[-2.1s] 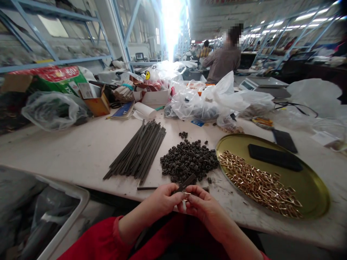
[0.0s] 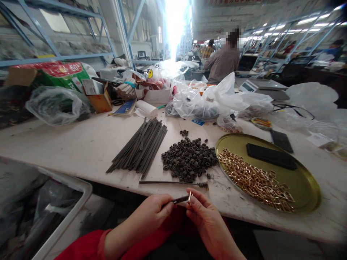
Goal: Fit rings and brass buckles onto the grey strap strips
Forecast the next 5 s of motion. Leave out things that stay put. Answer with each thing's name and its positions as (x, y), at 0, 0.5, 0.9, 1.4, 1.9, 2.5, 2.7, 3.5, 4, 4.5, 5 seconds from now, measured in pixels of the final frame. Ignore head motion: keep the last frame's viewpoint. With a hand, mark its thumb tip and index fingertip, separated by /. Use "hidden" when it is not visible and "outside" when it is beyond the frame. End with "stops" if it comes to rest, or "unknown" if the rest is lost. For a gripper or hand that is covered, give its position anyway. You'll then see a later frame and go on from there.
grey strap strip: (178, 201) (181, 207) (188, 213) (182, 210) (180, 206) (184, 212) (183, 219) (184, 200) (188, 192) (191, 200) (188, 202)
brass buckle: (190, 198) (182, 211) (184, 214) (181, 208) (182, 205) (183, 210) (184, 216) hidden hidden hidden (193, 195)
small grey ring: hidden hidden hidden hidden hidden hidden hidden (208, 178) (209, 179) (195, 200) (191, 199)
left hand: (175, 204)/(178, 215) (183, 215)/(183, 215) (190, 216)/(181, 218) (179, 212)/(178, 214) (183, 215)/(183, 215) (183, 211)/(181, 218) (179, 215)/(181, 204) (188, 202)/(186, 202) (191, 193)/(190, 195) (190, 200)/(194, 199) (189, 204)/(194, 194)
right hand: (191, 198)/(189, 191) (183, 207)/(180, 207) (193, 218)/(186, 211) (183, 214)/(186, 216) (184, 205)/(188, 204) (191, 214)/(184, 205) (188, 214)/(186, 207) (205, 180)/(204, 181) (209, 181)/(211, 185) (195, 203)/(194, 200) (196, 198)/(195, 195)

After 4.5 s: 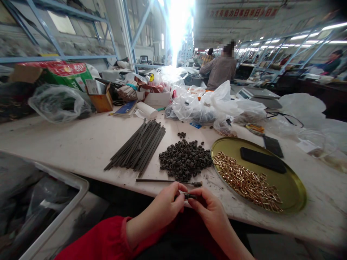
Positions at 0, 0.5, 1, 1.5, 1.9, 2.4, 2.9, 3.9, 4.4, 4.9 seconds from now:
grey strap strip: (184, 196) (182, 196) (176, 200) (180, 212) (178, 222) (178, 217) (178, 213) (180, 227) (163, 181) (165, 181)
brass buckle: hidden (187, 191) (184, 199) (186, 211) (186, 223) (192, 213) (194, 210) (194, 232) (199, 181) (202, 177)
small grey ring: (188, 196) (184, 194) (181, 199) (181, 212) (181, 214) (181, 215) (180, 211) (182, 227) (187, 183) (190, 183)
left hand: (183, 195)/(187, 195) (182, 199)/(187, 190) (177, 204)/(185, 191) (176, 218)/(183, 196) (177, 227)/(186, 204) (180, 222)/(178, 223) (180, 215)/(178, 218) (180, 233)/(179, 248) (180, 190)/(178, 191) (154, 150)/(151, 150)
right hand: (188, 198)/(188, 196) (189, 194)/(188, 191) (180, 203)/(179, 191) (177, 219)/(182, 210) (180, 223)/(179, 226) (184, 209)/(183, 215) (184, 206)/(184, 215) (185, 229)/(179, 225) (191, 188)/(192, 180) (190, 187)/(195, 175)

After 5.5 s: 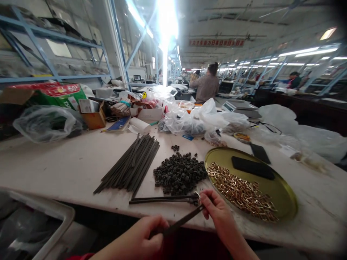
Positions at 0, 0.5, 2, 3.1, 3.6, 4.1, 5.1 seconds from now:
grey strap strip: (175, 227) (165, 211) (179, 204) (174, 208) (173, 210) (175, 207) (174, 211)
brass buckle: hidden hidden (213, 178) (181, 213) (180, 217) (180, 213) (178, 218)
left hand: (162, 242)/(168, 242) (172, 205)/(176, 206) (176, 204)/(174, 219) (178, 215)/(180, 217) (176, 217)/(179, 219) (179, 214)/(180, 221) (177, 216)/(177, 221)
right hand: (199, 194)/(199, 197) (198, 177)/(197, 179) (213, 181)/(212, 180) (186, 210)/(184, 202) (180, 217)/(182, 207) (181, 213)/(182, 209) (178, 226)/(179, 215)

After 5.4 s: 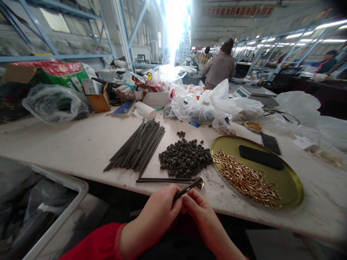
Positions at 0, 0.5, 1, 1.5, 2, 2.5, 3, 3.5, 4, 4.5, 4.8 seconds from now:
grey strap strip: (182, 193) (182, 192) (179, 188) (179, 192) (179, 190) (176, 198) (178, 199) (183, 201) (184, 201) (179, 200) (180, 193)
brass buckle: (183, 197) (185, 199) (183, 193) (184, 194) (184, 191) (189, 195) (181, 199) (181, 205) (181, 202) (178, 197) (177, 192)
left hand: (181, 199)/(181, 203) (180, 196)/(182, 199) (180, 194)/(180, 197) (181, 197)/(181, 200) (183, 195)/(183, 198) (174, 201)/(176, 210) (179, 206)/(180, 204) (181, 205)/(180, 209) (181, 203)/(175, 208) (178, 199)/(175, 204) (176, 194)/(174, 199)
right hand: (185, 196)/(182, 198) (186, 193)/(183, 190) (187, 192)/(188, 188) (186, 193)/(186, 187) (185, 192)/(185, 185) (191, 195)/(190, 184) (184, 197)/(183, 193) (184, 202)/(183, 200) (187, 205)/(187, 200) (184, 199)/(181, 197) (180, 197)/(179, 189)

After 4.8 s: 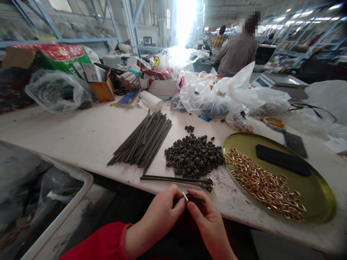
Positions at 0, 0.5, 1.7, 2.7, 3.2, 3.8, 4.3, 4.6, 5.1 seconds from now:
grey strap strip: (189, 199) (191, 200) (188, 208) (191, 208) (191, 210) (195, 209) (189, 197) (188, 198) (191, 204)
brass buckle: (185, 197) (187, 197) (189, 207) (191, 205) (192, 209) hidden hidden hidden hidden
left hand: (184, 199)/(181, 205) (191, 198)/(183, 203) (193, 208)/(185, 208) (190, 204)/(191, 213) (187, 205)/(189, 214) (192, 212)/(203, 207) (191, 198)/(189, 201) (190, 198)/(188, 203) (192, 204)/(189, 210)
right hand: (189, 204)/(187, 194) (190, 203)/(186, 194) (194, 221)/(198, 218) (195, 210)/(198, 213) (199, 214)/(195, 207) (196, 204)/(193, 195) (212, 171)/(209, 172) (210, 173)/(210, 177) (213, 173)/(210, 172)

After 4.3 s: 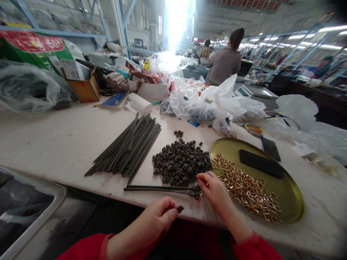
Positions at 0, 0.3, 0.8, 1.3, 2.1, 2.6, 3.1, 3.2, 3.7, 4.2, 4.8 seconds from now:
grey strap strip: (177, 210) (176, 211) (178, 218) (178, 218) (186, 201) (186, 212) (182, 229) (180, 229) (176, 223) (175, 238) (180, 252)
brass buckle: hidden hidden hidden hidden hidden hidden hidden hidden (184, 212) (195, 228) (198, 251)
small grey ring: hidden hidden hidden (201, 183) (194, 201) (185, 211) (182, 222) (180, 222) (179, 221) (180, 236) (184, 252)
left hand: (179, 212)/(176, 215) (177, 212)/(175, 217) (179, 218)/(176, 224) (183, 222)/(179, 227) (183, 204)/(185, 208) (180, 215)/(188, 205) (180, 225)/(187, 211) (177, 220)/(180, 200) (178, 236)/(187, 217) (177, 250)/(179, 238) outside/(182, 256)
right hand: (201, 179)/(197, 179) (198, 180)/(198, 184) (202, 180)/(198, 179) (204, 184)/(201, 185) (196, 202)/(196, 199) (186, 216)/(187, 209) (185, 222)/(177, 208) (184, 224)/(174, 211) (188, 211)/(184, 205) (187, 227)/(184, 226) (189, 249)/(184, 248)

